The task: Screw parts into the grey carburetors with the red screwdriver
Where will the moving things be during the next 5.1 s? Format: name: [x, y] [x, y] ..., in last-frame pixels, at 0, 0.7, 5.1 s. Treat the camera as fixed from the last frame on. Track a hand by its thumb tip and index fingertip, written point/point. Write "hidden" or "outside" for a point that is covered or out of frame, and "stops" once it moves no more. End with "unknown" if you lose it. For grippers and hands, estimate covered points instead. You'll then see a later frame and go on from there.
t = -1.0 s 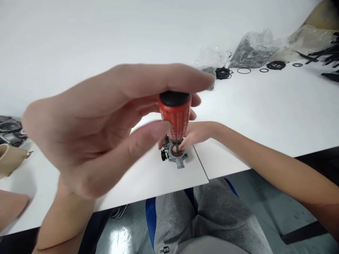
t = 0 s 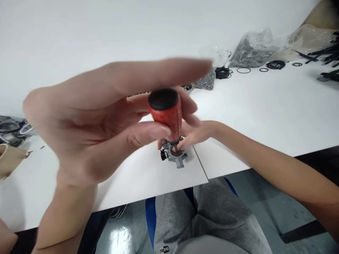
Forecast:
grey carburetor: [174, 154] [176, 161] [174, 153]

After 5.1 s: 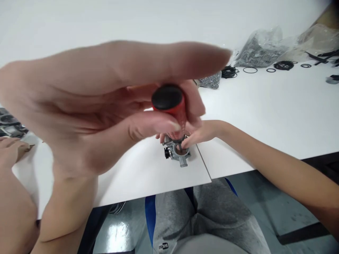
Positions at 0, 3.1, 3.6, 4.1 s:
red screwdriver: [173, 113] [195, 120] [196, 127] [177, 119]

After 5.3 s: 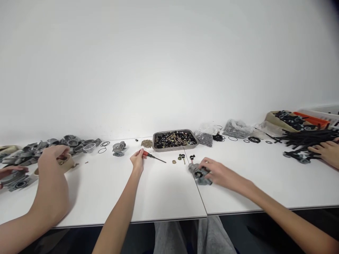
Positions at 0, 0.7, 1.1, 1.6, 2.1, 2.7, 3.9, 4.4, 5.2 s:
red screwdriver: [150, 155] [151, 155] [158, 155] [157, 153] [157, 153] [157, 153] [158, 153] [164, 155] [164, 155]
grey carburetor: [200, 174] [242, 159] [266, 151] [266, 151] [266, 151] hidden hidden hidden hidden
grey carburetor: [119, 148] [119, 148] [119, 148] [120, 146] [124, 152] [178, 171] [183, 184] stops
brass shaft with black lever: [183, 158] [183, 158] [183, 158] [183, 158] [183, 158] [183, 158] [183, 157] [179, 156] [165, 185]
left hand: [144, 148]/[143, 151] [145, 146]/[145, 150] [154, 153]/[150, 154] [125, 143]/[123, 140] [131, 146]/[125, 147] [177, 162]/[181, 159] [158, 154]/[155, 153] [176, 158]/[174, 152] [165, 183]/[162, 190]

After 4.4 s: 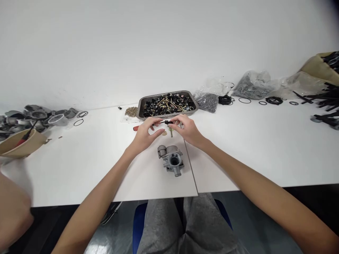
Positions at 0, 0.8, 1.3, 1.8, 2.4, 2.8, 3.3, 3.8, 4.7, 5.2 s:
red screwdriver: [139, 128] [139, 128] [139, 128] [139, 128] [139, 128] [139, 128] [139, 128] [139, 128] [149, 128] [105, 114]
brass shaft with black lever: [169, 126] [150, 162] [154, 159] [151, 162] [162, 160] stops
left hand: [164, 129]/[163, 121] [148, 162]/[144, 169] [153, 158]/[149, 167] [149, 160]/[142, 173] [160, 158]/[154, 170] [159, 163]/[158, 160] [157, 163]/[155, 162] [159, 163]/[157, 162] [149, 130]/[147, 128] [101, 116]/[101, 117]
right hand: [169, 125]/[170, 123] [159, 141]/[155, 152] [161, 135]/[156, 152] [162, 133]/[157, 149] [162, 135]/[157, 149] [162, 135]/[157, 149] [161, 136]/[157, 148] [161, 136]/[157, 149] [170, 128]/[167, 136] [170, 133]/[166, 129]

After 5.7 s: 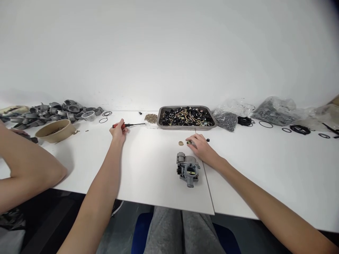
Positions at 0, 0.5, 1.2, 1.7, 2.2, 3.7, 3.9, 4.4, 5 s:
round brass disc: [190, 142] [190, 143] [192, 161] [191, 168] [191, 171] stops
right hand: [189, 144]/[186, 142] [189, 144]/[187, 143] [193, 159]/[190, 157] [191, 164]/[184, 162] [194, 167]/[182, 166] [197, 167]/[187, 166] [192, 167]/[186, 169] [189, 167]/[186, 164] [188, 143]/[187, 147]

